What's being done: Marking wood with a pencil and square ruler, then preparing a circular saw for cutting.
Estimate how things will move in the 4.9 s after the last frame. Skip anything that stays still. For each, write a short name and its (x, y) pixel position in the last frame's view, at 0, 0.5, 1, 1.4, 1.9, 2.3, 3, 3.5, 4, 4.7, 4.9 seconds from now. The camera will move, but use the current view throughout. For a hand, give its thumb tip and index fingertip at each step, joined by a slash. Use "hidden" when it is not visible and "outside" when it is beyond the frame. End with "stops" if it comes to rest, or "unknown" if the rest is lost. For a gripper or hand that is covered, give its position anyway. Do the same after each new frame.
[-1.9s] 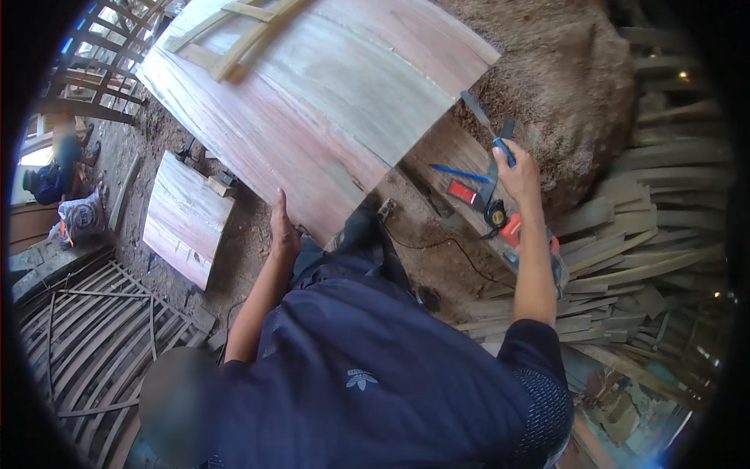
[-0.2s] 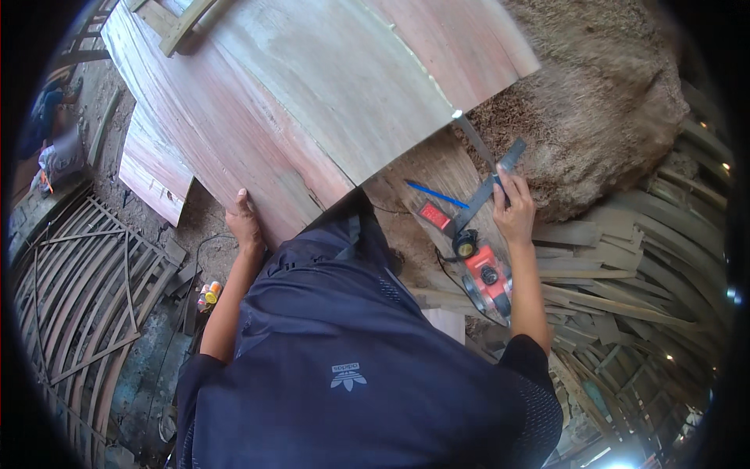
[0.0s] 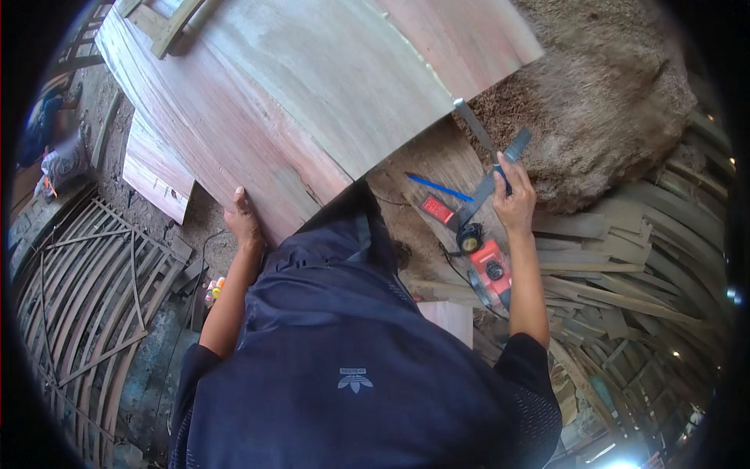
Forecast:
chisel with blue handle: (484, 140) (486, 139) (474, 133) (463, 116) (489, 144) (487, 159) (433, 154) (432, 151) (450, 132) (434, 144) (434, 141)
left hand: (239, 188)/(242, 188) (238, 188)/(242, 188) (236, 189)/(240, 188) (235, 190)/(240, 189) (235, 178)/(207, 180) (441, 71)/(440, 55) (214, 130)/(172, 144) (210, 140)/(196, 155) (213, 138)/(192, 155) stops
right hand: (496, 164)/(495, 144) (499, 166)/(498, 146) (487, 159)/(487, 140) (482, 151)/(482, 133) (497, 181)/(501, 163) (484, 195)/(493, 179) (415, 192)/(433, 173) (412, 177)/(436, 159) (438, 168)/(453, 147) (411, 173)/(434, 155) (410, 171)/(433, 154)

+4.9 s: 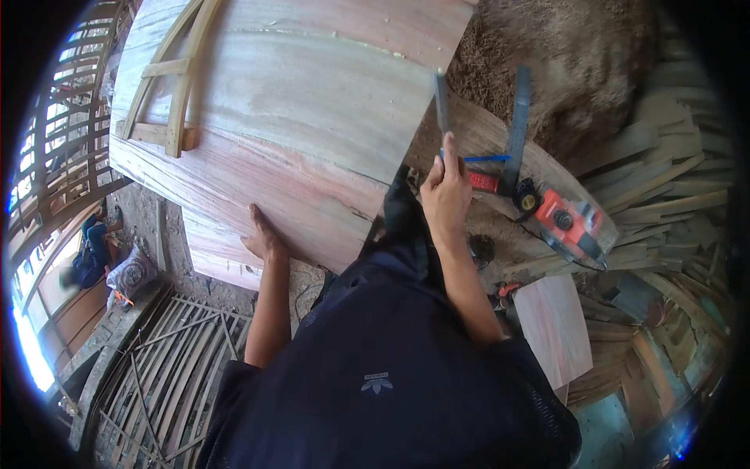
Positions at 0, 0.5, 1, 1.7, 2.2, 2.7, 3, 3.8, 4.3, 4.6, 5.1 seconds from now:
chisel with blue handle: (443, 118) (441, 105) (440, 70) (433, 60) (414, 59) (488, 99) (514, 121) (417, 164) (351, 208) (343, 215) (408, 201)
pale curled shaving: hidden hidden hidden (348, 32) (348, 32) (348, 32) (330, 14) (273, 303) hidden hidden hidden
left hand: (253, 205)/(246, 230) (254, 205)/(247, 227) (255, 207)/(247, 230) (253, 208)/(246, 228) (253, 206)/(245, 229) (320, 114)/(284, 101) (332, 21)/(323, 24) (272, 276)/(281, 278) (287, 221)/(292, 219) (287, 222)/(292, 218) (296, 200)/(258, 205)
right hand: (437, 157)/(449, 131) (468, 139)/(469, 119) (477, 93)/(477, 83) (455, 77)/(465, 73) (433, 76)/(446, 70) (491, 132)/(502, 135) (515, 160)/(524, 165) (469, 178)/(473, 174) (418, 199)/(422, 188) (402, 191)/(406, 184) (456, 196)/(463, 187)

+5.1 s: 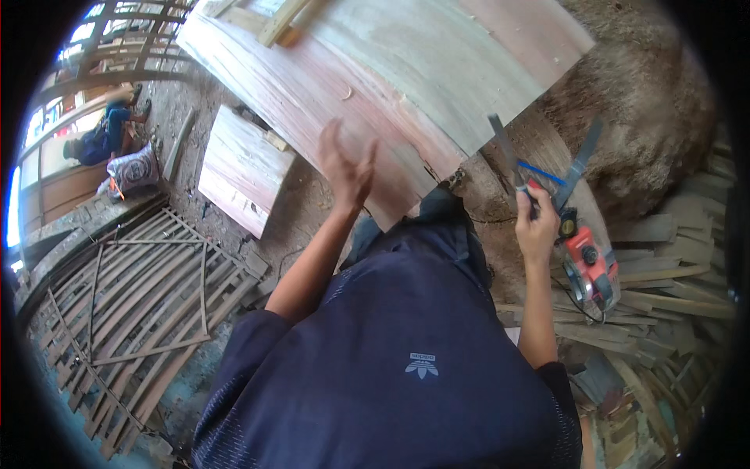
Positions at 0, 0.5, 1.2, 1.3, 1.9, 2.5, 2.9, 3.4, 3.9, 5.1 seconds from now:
chisel with blue handle: (511, 161) (504, 271) (393, 373) (397, 385) (430, 377) (448, 382) hidden hidden hidden hidden
red circular saw: (475, 275) (475, 275) (475, 275) (475, 275) (475, 275) (475, 275) (475, 275) (472, 305) (451, 363) (351, 315)
left hand: (369, 136)/(327, 125) (285, 67)/(284, 65) (328, 182)/(327, 182) (349, 172)/(349, 171) (388, 299)/(387, 288) (313, 316)/(311, 314) (294, 323)/(284, 323) (320, 347)/(314, 346) (331, 338)/(329, 338) (298, 172)/(286, 145)
right hand: (520, 192)/(526, 188) (495, 275)/(500, 272) (385, 346)/(384, 341) (390, 359)/(389, 353) (422, 362)/(417, 362) (443, 309)/(448, 306) (461, 253)/(468, 250) (459, 299)/(468, 291) (453, 351)/(456, 352) (366, 318)/(374, 313)

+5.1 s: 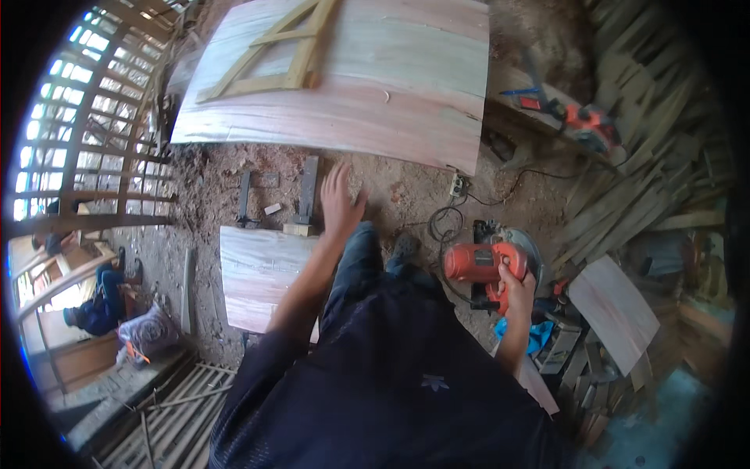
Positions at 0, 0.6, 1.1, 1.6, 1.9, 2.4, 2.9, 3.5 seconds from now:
red circular saw: (492, 267) (439, 302) (433, 292) (423, 295) (416, 298) (439, 268) (440, 197) (439, 191)
left hand: (365, 189)/(346, 167) (515, 150)/(514, 123) (483, 78)/(465, 58) (462, 28)/(444, 16) (547, 62)/(541, 56) (476, 102)/(490, 94) (292, 137)/(294, 150) (317, 143)/(314, 144)
right hand: (503, 265)/(505, 259) (452, 315)/(462, 311) (434, 318)/(445, 308) (425, 315)/(435, 311) (417, 319)/(425, 318) (437, 288)/(445, 287) (444, 225)/(456, 220) (445, 217)/(455, 209)

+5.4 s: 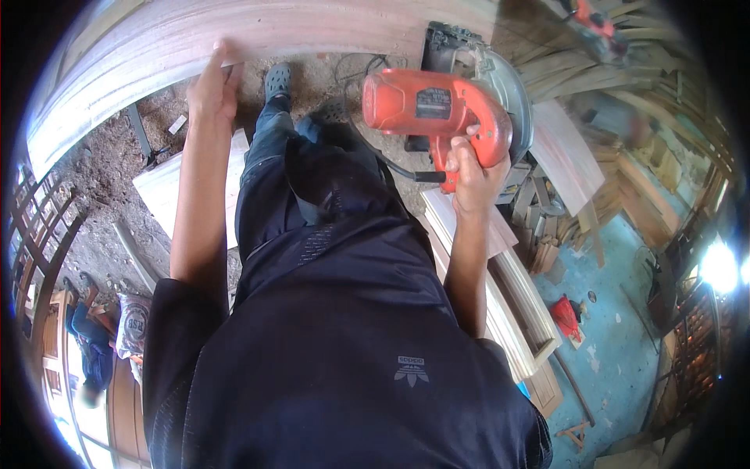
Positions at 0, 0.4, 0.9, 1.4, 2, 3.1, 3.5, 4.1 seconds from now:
left hand: (223, 44)/(216, 47) (222, 44)/(214, 46) (222, 46)/(214, 50) (222, 50)/(213, 53) (219, 55)/(210, 58) (210, 67)/(203, 70) (206, 73)/(198, 75) (198, 87)/(191, 86)

